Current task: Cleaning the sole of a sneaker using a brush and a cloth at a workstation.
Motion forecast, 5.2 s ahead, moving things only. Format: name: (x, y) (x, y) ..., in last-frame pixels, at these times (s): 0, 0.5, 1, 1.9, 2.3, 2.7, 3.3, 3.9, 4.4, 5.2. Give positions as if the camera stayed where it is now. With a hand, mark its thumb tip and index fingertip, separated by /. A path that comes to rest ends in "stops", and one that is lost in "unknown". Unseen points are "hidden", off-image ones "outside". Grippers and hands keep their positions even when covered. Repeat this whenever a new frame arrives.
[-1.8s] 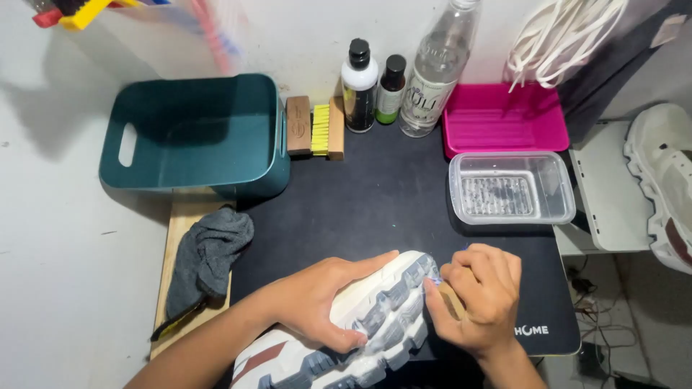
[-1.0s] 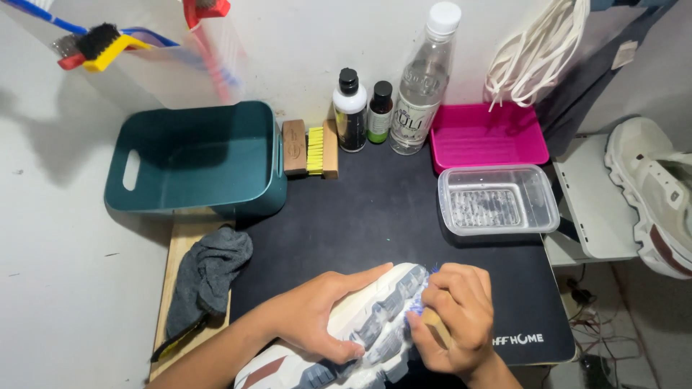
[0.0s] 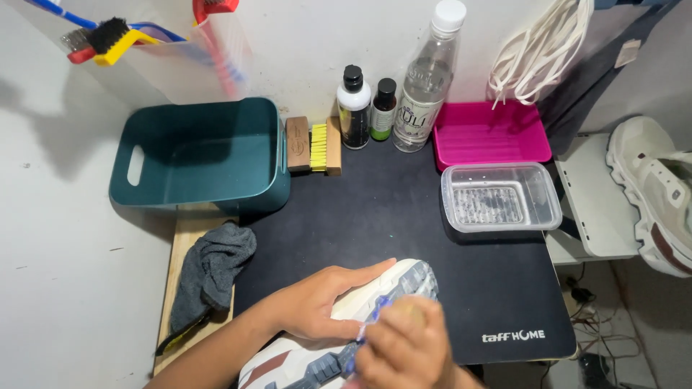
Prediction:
white sneaker with grey sole: (335, 339) (330, 338) (333, 342) (333, 339) (332, 338) (332, 338) (334, 334) (331, 335) (351, 356) (334, 331)
wooden brush with blue bristles: (387, 330) (414, 300) (381, 347) (430, 287) (427, 288) (430, 285) (386, 336) (453, 332) (472, 349) (457, 342)
left hand: (362, 328)/(394, 261) (340, 369)/(386, 258) (341, 371)/(390, 262) (344, 373)/(392, 261) (344, 371)/(389, 260) (342, 371)/(390, 259) (342, 366)/(390, 261) (334, 345)/(383, 254) (356, 373)/(369, 275) (327, 382)/(356, 290)
right hand: (348, 383)/(369, 352) (390, 298)/(404, 291) outside/(361, 364) (410, 281)/(422, 276) (409, 278)/(421, 275) (403, 288)/(416, 285) (355, 351)/(364, 364) (457, 338)/(444, 327) (468, 350)/(456, 341) (450, 346)/(447, 336)

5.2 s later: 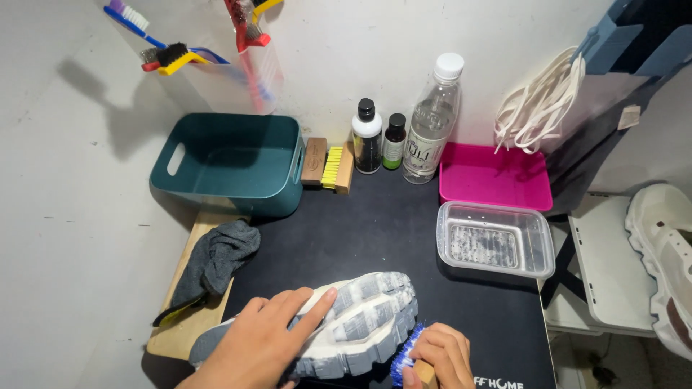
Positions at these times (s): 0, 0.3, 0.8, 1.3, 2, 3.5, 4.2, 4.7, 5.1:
white sneaker with grey sole: (305, 330) (302, 314) (295, 306) (298, 306) (283, 333) (285, 326) stops
wooden brush with blue bristles: (416, 361) (417, 358) (415, 351) (419, 349) (415, 361) (415, 366) (412, 362) (449, 354) (499, 235)
left hand: (290, 378)/(331, 294) (304, 371)/(332, 274) (293, 360)/(317, 256) (267, 348)/(264, 268) (256, 372)/(253, 298) (268, 368)/(269, 298) (254, 364)/(269, 295) (256, 367)/(270, 296) (271, 367)/(270, 297)
right hand: (407, 362)/(409, 355) (408, 360)/(410, 351) (403, 355)/(410, 351) (410, 348)/(413, 352) (409, 360)/(408, 353) (405, 368)/(399, 365) (394, 381)/(403, 361) (458, 387)/(449, 353) (487, 233)/(498, 231)

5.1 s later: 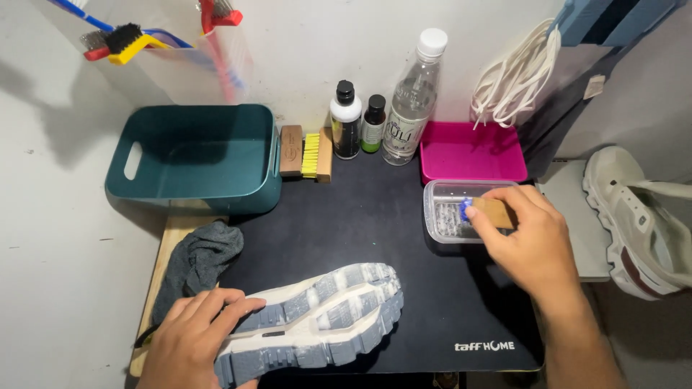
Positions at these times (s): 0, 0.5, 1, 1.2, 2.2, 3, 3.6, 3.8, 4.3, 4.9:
white sneaker with grey sole: (288, 327) (289, 324) (288, 324) (289, 325) (295, 325) (303, 323) (304, 323) (301, 325) (293, 328) (274, 345)
wooden brush with blue bristles: (486, 212) (460, 208) (482, 197) (484, 200) (527, 204) (333, 387) (379, 331) (343, 365) (381, 329) (357, 356)
left hand: (274, 373)/(262, 301) (274, 373)/(265, 297) (273, 373)/(264, 297) (273, 378)/(264, 298) (263, 375)/(265, 302) (293, 374)/(274, 306) (284, 384)/(278, 308) (280, 383)/(278, 309) outside/(269, 311) outside/(255, 321)
right hand: (474, 211)/(484, 207) (442, 210)/(456, 208) (478, 189)/(479, 188) (480, 192)/(482, 188) (549, 195)/(528, 191) outside/(335, 365) (361, 344)/(372, 323) outside/(315, 384) (366, 344)/(379, 320) (321, 377)/outside

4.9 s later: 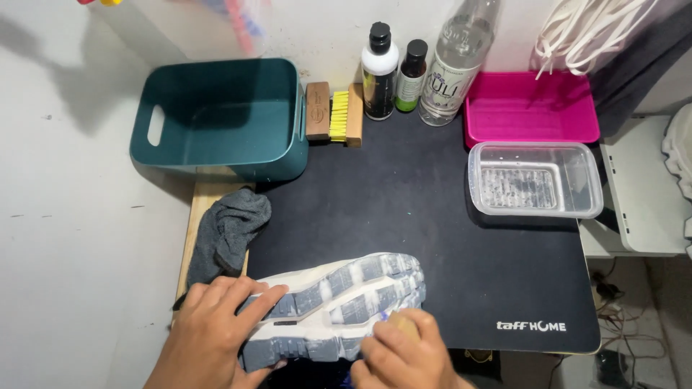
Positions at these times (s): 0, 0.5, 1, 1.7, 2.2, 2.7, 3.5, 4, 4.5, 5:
wooden brush with blue bristles: (393, 333) (430, 289) (378, 344) (407, 308) (426, 307) (401, 327) (345, 368) (403, 306) (367, 318) (356, 341)
right hand: (355, 352)/(366, 371) (418, 279)/(428, 282) (341, 346)/(351, 350) (390, 304)/(401, 289) (411, 335)/(415, 275) (374, 335)/(393, 308) (319, 383)/(340, 368) (378, 301)/(397, 292) (340, 323)/(359, 302) (337, 347)/(345, 377)

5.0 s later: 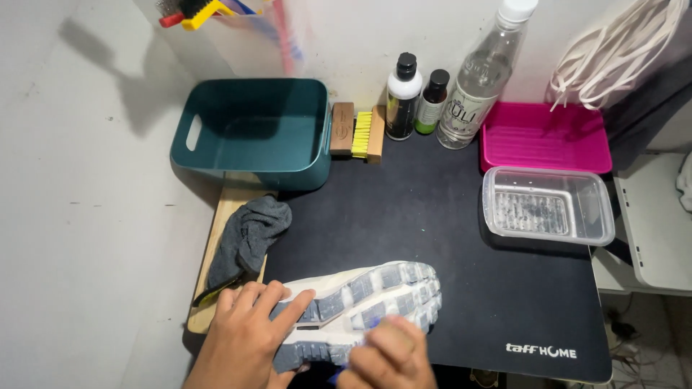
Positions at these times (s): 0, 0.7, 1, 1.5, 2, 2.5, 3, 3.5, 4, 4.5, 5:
wooden brush with blue bristles: (374, 348) (359, 371) (383, 351) (388, 352) (432, 317) (437, 319) (530, 327) (551, 317) (555, 320) stops
left hand: (315, 361)/(309, 294) (305, 367)/(310, 295) (305, 371)/(312, 294) (307, 368)/(311, 294) (311, 368)/(315, 293) (312, 365)/(314, 292) (309, 361)/(314, 290) (305, 361)/(312, 289) (307, 365)/(312, 286) (331, 370)/(333, 292) (285, 351)/(299, 281)
right hand: (356, 352)/(363, 382) (339, 379)/outside (351, 364)/(367, 357) outside/(366, 378) (405, 324)/(418, 321) (413, 314)/(426, 310) (567, 354)/(542, 319) (604, 337)/(562, 306) (609, 339)/(566, 307) stops

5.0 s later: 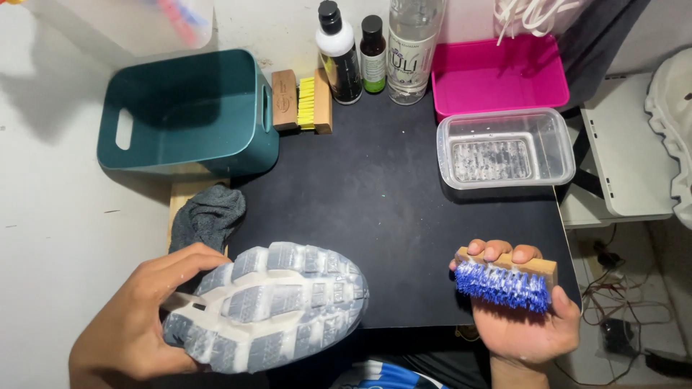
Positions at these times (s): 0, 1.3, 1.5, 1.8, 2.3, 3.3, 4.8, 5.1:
white sneaker with grey sole: (254, 308) (257, 310) (261, 306) (274, 303) (283, 304) (279, 309) (294, 304) (294, 306)
wooden brush with blue bristles: (505, 279) (437, 289) (432, 292) (424, 283) (365, 328) (346, 312) (333, 303) (317, 321)
left hand: (226, 349)/(238, 274) (259, 349)/(251, 281) (267, 350)/(257, 279) (293, 341)/(277, 281) (304, 349)/(289, 280) (309, 350)/(291, 286) (292, 361)/(283, 303) (281, 379)/(288, 302)
right hand: (559, 291)/(513, 264) (458, 316)/(437, 269) (439, 313)/(437, 274) (418, 297)/(433, 267) (349, 341)/(363, 318) (318, 331)/(326, 308) (302, 338)/(320, 308) (286, 349)/(304, 318)

